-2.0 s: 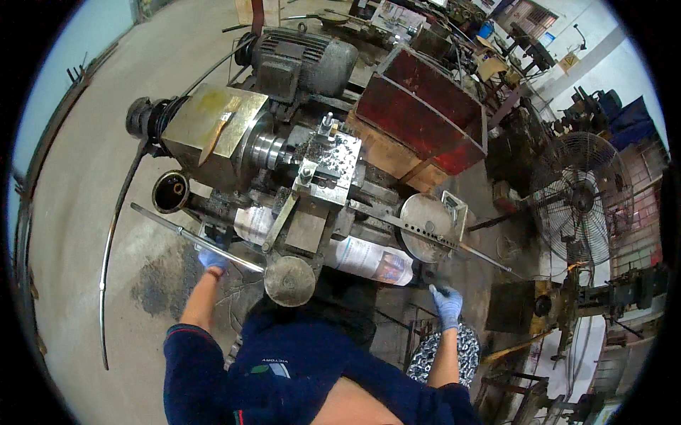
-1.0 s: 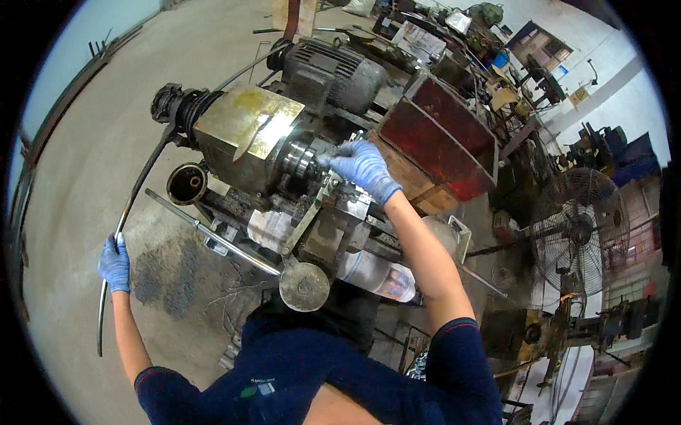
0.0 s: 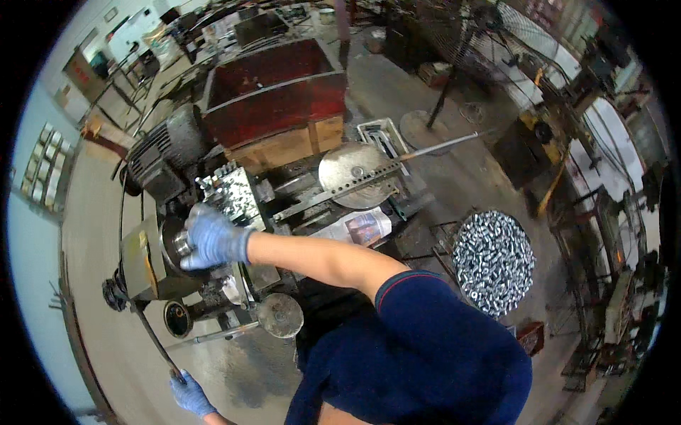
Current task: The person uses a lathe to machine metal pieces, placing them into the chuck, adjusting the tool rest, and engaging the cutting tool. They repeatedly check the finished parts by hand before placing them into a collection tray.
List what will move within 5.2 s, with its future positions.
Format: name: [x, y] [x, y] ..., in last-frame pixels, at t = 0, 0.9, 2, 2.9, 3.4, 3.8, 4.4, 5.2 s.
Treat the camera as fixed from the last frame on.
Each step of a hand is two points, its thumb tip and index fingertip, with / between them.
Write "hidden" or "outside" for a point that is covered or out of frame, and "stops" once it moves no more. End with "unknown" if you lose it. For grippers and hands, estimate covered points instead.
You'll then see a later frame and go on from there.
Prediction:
long steel clamping lever: [162, 351] [177, 360] stops
small metal sleeve: hidden [277, 275] [295, 278] [306, 286] [309, 284] [316, 284] [327, 273] [222, 129]
metal plug gauge: hidden hidden hidden [325, 277] [328, 278] [334, 278] [346, 271] [399, 208]
left hand: [181, 368]/[176, 369] [258, 281]/[268, 273] [281, 284]/[306, 269] [295, 288]/[316, 289] [300, 281]/[320, 294] [318, 288]/[316, 275] [330, 279]/[327, 265] [222, 125]/[222, 118]
right hand: [194, 267]/[202, 245] [380, 213]/[395, 199] [387, 259]/[386, 238] [353, 313]/[331, 285] [344, 307]/[329, 287] [346, 290]/[339, 286] [363, 263]/[346, 274] [404, 219]/[410, 211]

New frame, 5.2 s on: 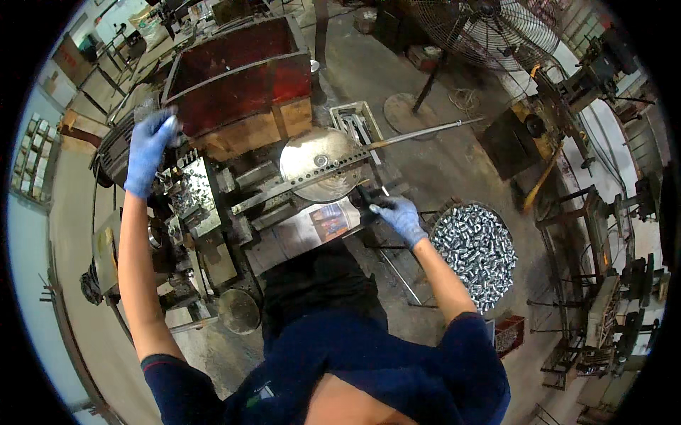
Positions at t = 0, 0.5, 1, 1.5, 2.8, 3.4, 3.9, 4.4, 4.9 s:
long steel clamping lever: [136, 357] [136, 357] [136, 357] [136, 357] [136, 357] [158, 373] [167, 374] [160, 387] [151, 378]
small metal sleeve: hidden hidden hidden hidden [207, 275] [173, 224] hidden hidden hidden
left hand: [173, 120]/[176, 111] [142, 254]/[142, 241] [144, 276]/[146, 266] [166, 286]/[168, 276] [199, 298]/[201, 282] [172, 374]/[174, 375] [189, 390]/[187, 393] [167, 396]/[165, 397] [161, 399]/[160, 399]
right hand: [372, 211]/[380, 202] [371, 203]/[381, 192] [436, 214]/[449, 211] [437, 217]/[450, 209] [221, 313]/[215, 278] [175, 251]/[184, 224] [171, 256]/[176, 225] [170, 255]/[170, 225] [176, 254]/[182, 223]

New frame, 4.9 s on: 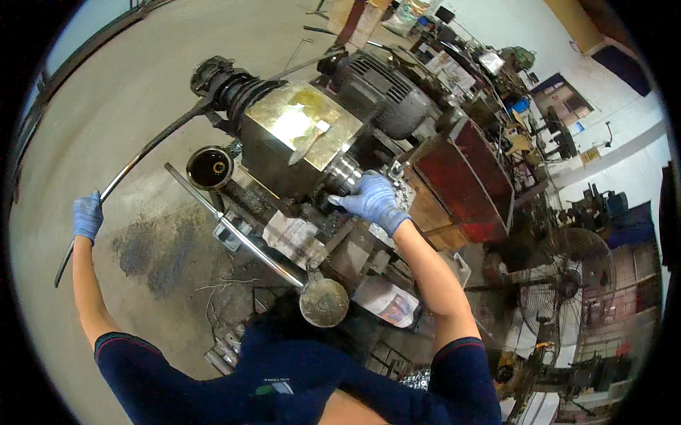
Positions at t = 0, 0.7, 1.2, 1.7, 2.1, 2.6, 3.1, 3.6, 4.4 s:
steel feed lever on large disc: [478, 324] [478, 324] [478, 324] [478, 324] [468, 321] [444, 352] [432, 358] stops
lathe carriage with tool block: [398, 197] [398, 197] [398, 197] [398, 197] [398, 197] [390, 205] [396, 209] [391, 207] [364, 195]
wooden-handled brush: [309, 141] [304, 131] [343, 193] [294, 135] [294, 130] stops
left hand: [97, 202]/[96, 201] [301, 160]/[303, 127] [345, 207]/[346, 197] [302, 159]/[306, 141] [197, 158]/[197, 149] [220, 227]/[216, 222] [182, 194]/[184, 200] [199, 174]/[196, 183] [197, 178]/[196, 181]
right hand: [332, 203]/[358, 196] [387, 290]/[398, 289] [396, 317]/[403, 314] [432, 313]/[435, 311] [460, 326]/[475, 321] [436, 353]/[446, 358] [431, 391]/[437, 396] [427, 401]/[433, 404] [425, 401]/[432, 406]

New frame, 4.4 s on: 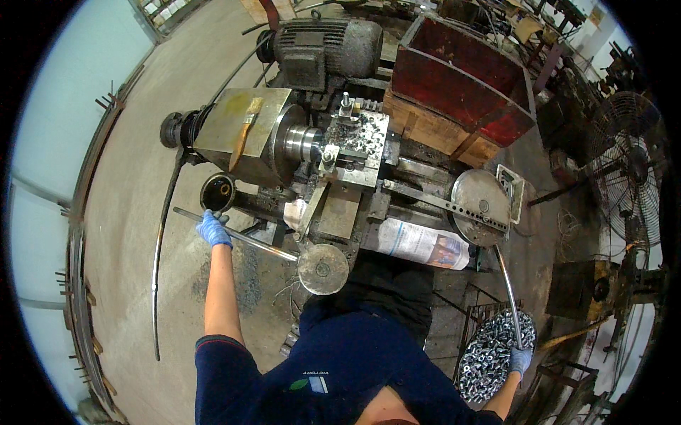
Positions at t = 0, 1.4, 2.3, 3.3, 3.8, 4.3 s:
steel feed lever on large disc: [511, 295] [509, 296] [507, 298] [503, 299] [503, 298] [523, 279]
right hand: [513, 348]/[523, 351] [508, 351]/[518, 353] [505, 349]/[514, 353] [501, 354]/[510, 357] [500, 351]/[509, 355] [525, 288]/[532, 292]

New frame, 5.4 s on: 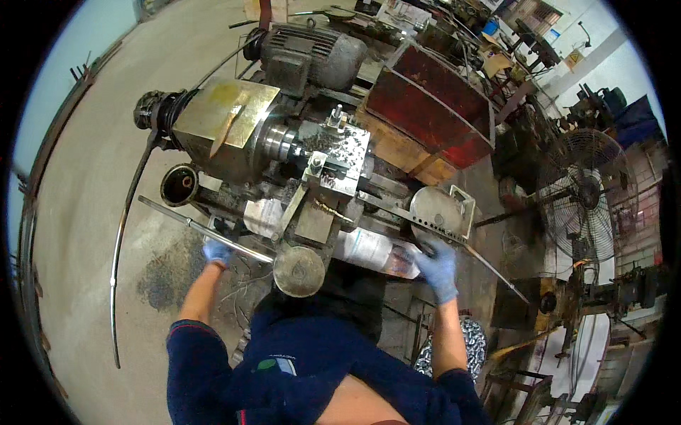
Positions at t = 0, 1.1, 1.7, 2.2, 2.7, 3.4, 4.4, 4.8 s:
long steel clamping lever: [119, 228] [119, 228] [119, 228] [115, 240] [143, 243] [139, 233] stops
wooden-handled brush: [228, 124] [228, 124] [228, 124] [228, 124] [228, 124] [228, 124] [281, 169] [272, 166]
left hand: [222, 238]/[216, 237] [162, 268]/[161, 267] [97, 254]/[93, 251] [119, 261]/[117, 277] [150, 277]/[146, 289] [203, 166]/[180, 140] [279, 184]/[278, 171] [265, 183]/[264, 168]
right hand: [409, 251]/[419, 242] [329, 245]/[340, 224] [288, 237]/[296, 207] [278, 173]/[298, 148] [277, 170]/[303, 148] [438, 99]/[453, 97] [448, 244]/[456, 233] [449, 253]/[456, 244]

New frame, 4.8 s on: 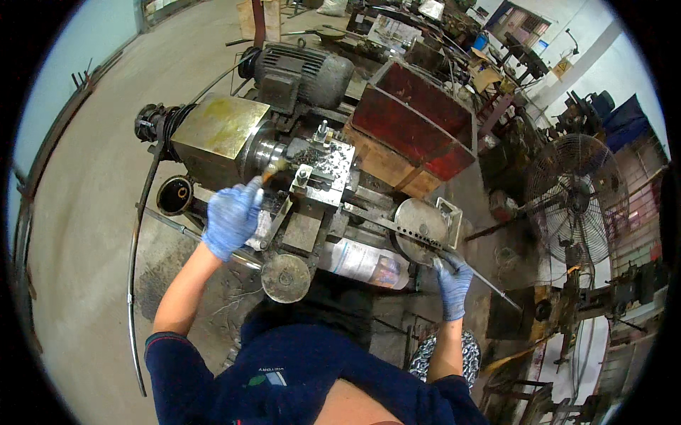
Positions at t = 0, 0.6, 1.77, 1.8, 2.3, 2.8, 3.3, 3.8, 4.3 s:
long steel clamping lever: [135, 239] [135, 239] [135, 239] [135, 239] [138, 234] [135, 235] [134, 237] [104, 216] [119, 231]
wooden-handled brush: [265, 176] [218, 124] [222, 133] stops
small metal sleeve: hidden [467, 316] [455, 261] [448, 247] [397, 218] [342, 187] [293, 161] stops
left hand: [257, 191]/[257, 177] [200, 146]/[197, 128] [134, 184]/[133, 177] [129, 189]/[128, 183] [132, 270]/[130, 269] [135, 269]/[129, 266] [130, 278]/[125, 275] [100, 240]/[98, 236] [205, 243]/[201, 242]
right hand: [435, 261]/[441, 253] [466, 317]/[467, 322] [478, 288]/[462, 269] [467, 275]/[450, 257] [278, 179]/[298, 163] [264, 153]/[287, 155] [271, 139]/[274, 144] [286, 143]/[301, 145] [447, 247]/[450, 248]

